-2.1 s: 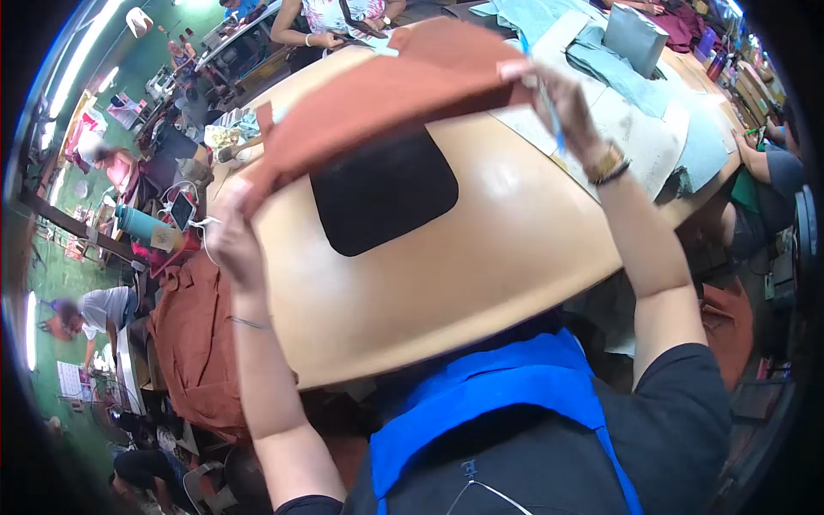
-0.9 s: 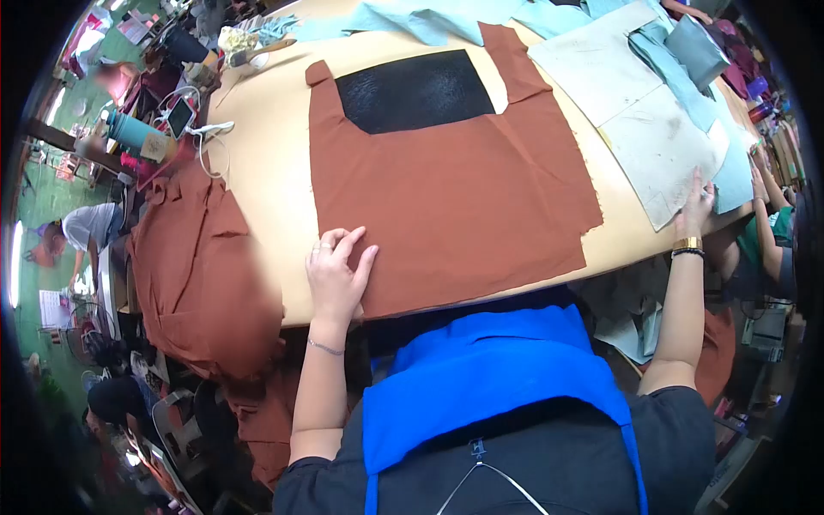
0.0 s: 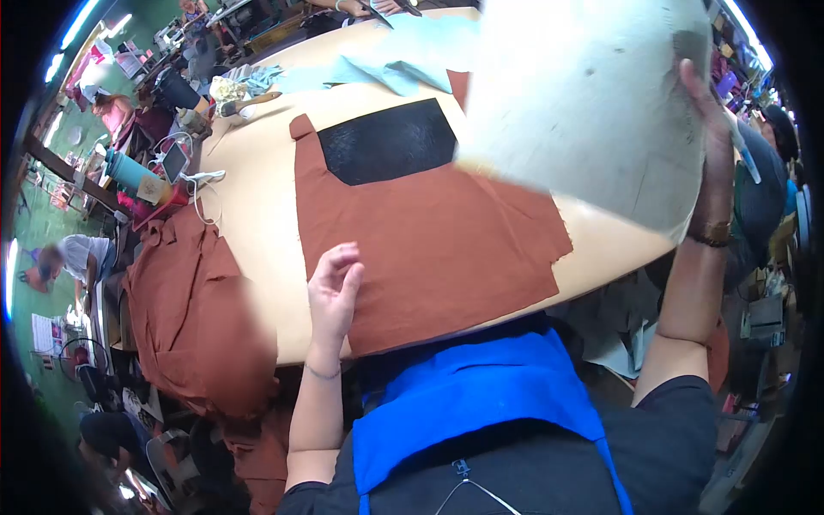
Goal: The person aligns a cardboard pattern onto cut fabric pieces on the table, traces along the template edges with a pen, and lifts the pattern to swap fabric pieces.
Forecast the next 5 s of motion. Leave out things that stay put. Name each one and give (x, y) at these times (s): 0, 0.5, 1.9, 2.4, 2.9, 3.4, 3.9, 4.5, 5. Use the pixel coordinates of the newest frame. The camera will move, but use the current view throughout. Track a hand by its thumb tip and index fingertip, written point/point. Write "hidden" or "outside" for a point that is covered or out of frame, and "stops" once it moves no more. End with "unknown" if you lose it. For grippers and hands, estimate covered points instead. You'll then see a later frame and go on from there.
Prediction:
off-white cardboard pattern: (586, 103) (508, 202) (435, 233) (436, 236) (437, 239) (428, 237) (427, 240) (443, 229) (435, 236)
blue ballpoint pen: (743, 148) (644, 176) (569, 212) (562, 207) (576, 210) (578, 212) (578, 211) (578, 195) (504, 159)
left hand: (360, 266)/(356, 252) (321, 236)/(325, 219) (331, 285)/(308, 263) (329, 288)/(306, 267) (317, 283)/(302, 264) (317, 282)/(302, 265) (320, 282)/(304, 266) (337, 239)/(323, 218) (402, 196)/(397, 177)
right hand: (686, 73)/(657, 59) (606, 137)/(584, 118) (540, 214)/(551, 188) (541, 209)/(549, 187) (550, 208)/(555, 194) (550, 211)/(553, 197) (551, 209)/(555, 196) (554, 179)/(552, 173) (478, 160)/(475, 154)

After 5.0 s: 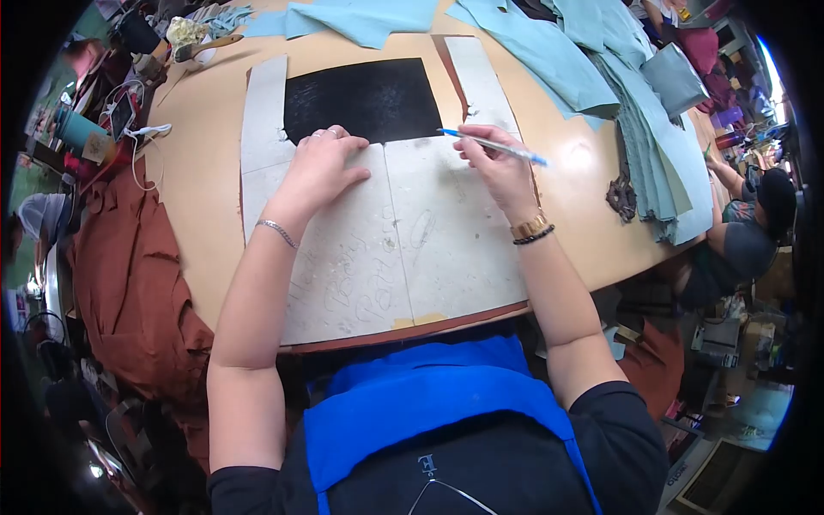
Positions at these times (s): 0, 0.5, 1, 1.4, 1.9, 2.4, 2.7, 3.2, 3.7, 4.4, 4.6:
off-white cardboard pattern: (397, 221) (397, 222) (397, 222) (397, 222) (397, 222) (397, 222) (397, 222) (397, 222) (416, 242) stops
blue ballpoint pen: (494, 145) (428, 138) (427, 131) (341, 111) (320, 119) (469, 96) (516, 117) (512, 117) (554, 156) (530, 121) (516, 117)
left hand: (363, 171)/(360, 147) (363, 174)/(361, 150) (341, 192)/(328, 168) (336, 197)/(307, 158) (334, 196)/(303, 149) (338, 198)/(312, 159) (338, 196)/(312, 159) (334, 195)/(309, 160) (338, 225)/(320, 186) (312, 239)/(263, 195) (311, 239)/(265, 196)
right hand: (463, 141)/(459, 133) (399, 144)/(403, 145) (397, 136)/(399, 134) (308, 125)/(311, 126) (295, 134)/(298, 133) (443, 94)/(443, 91) (490, 113)/(491, 113) (485, 115)/(486, 116) (537, 141)/(540, 135) (509, 110)/(503, 102) (489, 111)/(489, 113)

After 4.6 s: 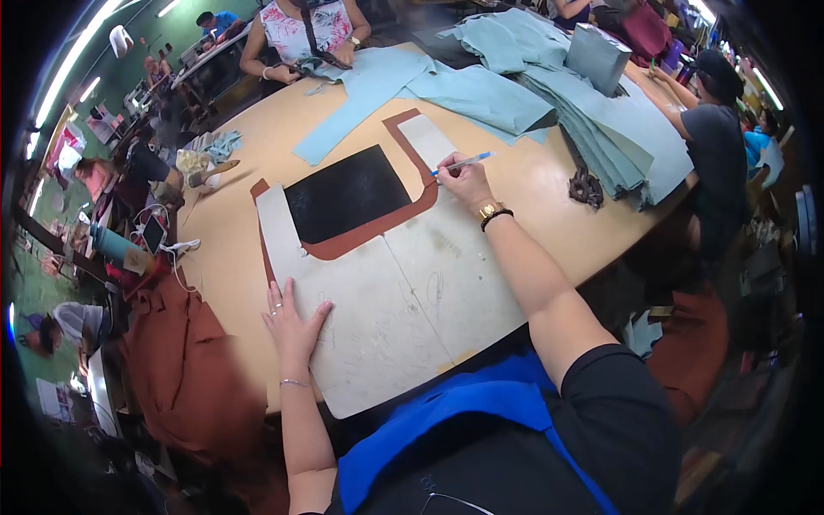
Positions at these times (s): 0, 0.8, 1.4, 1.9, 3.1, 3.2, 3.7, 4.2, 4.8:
rust-brown cut fabric piece: (369, 233) (369, 233) (369, 233) (369, 233) (369, 233) (369, 233) (372, 291) (207, 496) (212, 457)
off-white cardboard pattern: (412, 292) (412, 292) (412, 292) (412, 292) (422, 287) (425, 282) (523, 116) stops
blue ballpoint pen: (461, 164) (458, 166) (486, 166) (452, 158) (525, 196) (529, 201) (628, 166) (482, 216) (459, 257)
right hand: (438, 168)/(440, 169) (440, 171)/(441, 173) (465, 165)/(458, 165) (432, 171)/(436, 173) (493, 194)/(494, 183) (494, 193)/(495, 176) (608, 144)/(631, 136) (459, 212)/(455, 198) (317, 504)/(258, 508)

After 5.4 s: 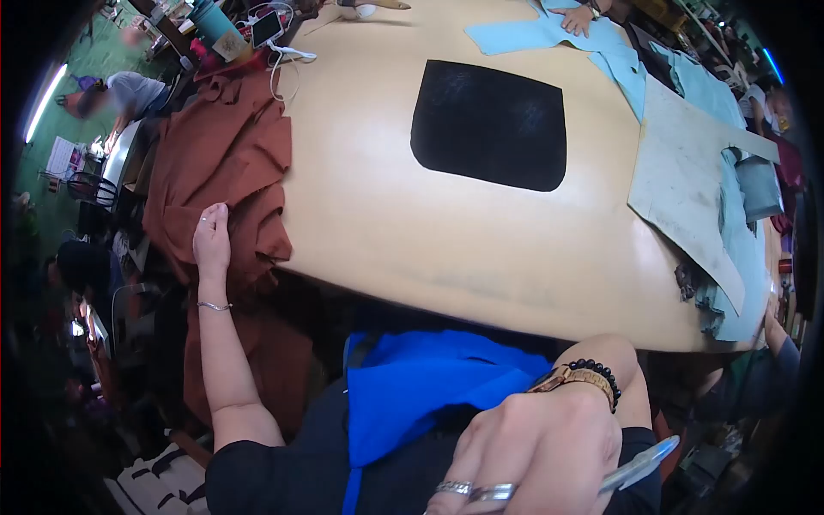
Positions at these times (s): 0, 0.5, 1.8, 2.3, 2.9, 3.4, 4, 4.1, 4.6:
rust-brown cut fabric piece: (225, 167) (381, 181) (589, 58) (568, 113) (529, 195) (499, 214) (501, 209) (501, 210) (486, 210)
blue ballpoint pen: (618, 476) (598, 290) (680, 43) (635, 192) (604, 293) (525, 198) (489, 181) stops
left hand: (220, 206)/(221, 204) (458, 260)/(458, 226) outside (405, 129)/(416, 122) (393, 254)/(401, 244) (432, 104)/(436, 97) (419, 76)/(411, 75) (409, 73)/(403, 75) (408, 85)/(392, 83)
right hand: outside (554, 271)/(558, 260) (691, 40)/(682, 25) (633, 176)/(626, 168) (588, 283)/(593, 275) (503, 194)/(511, 174) (467, 178)/(476, 158) stops

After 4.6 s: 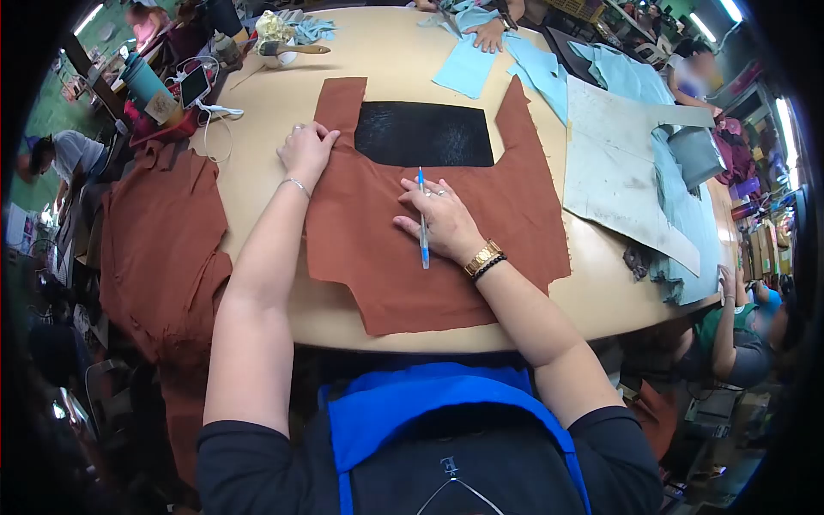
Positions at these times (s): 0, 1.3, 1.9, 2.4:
rust-brown cut fabric piece: (425, 247) (436, 238) (454, 249) (449, 249)
blue ballpoint pen: (422, 219) (525, 89) (628, 218) (653, 214)
left hand: (333, 133)/(318, 133) (373, 291)/(359, 232) (396, 307)/(389, 250) (434, 333)/(432, 322)
right hand: (400, 222)/(408, 202) (509, 87)/(512, 83) (625, 202)/(633, 210) (648, 202)/(647, 215)

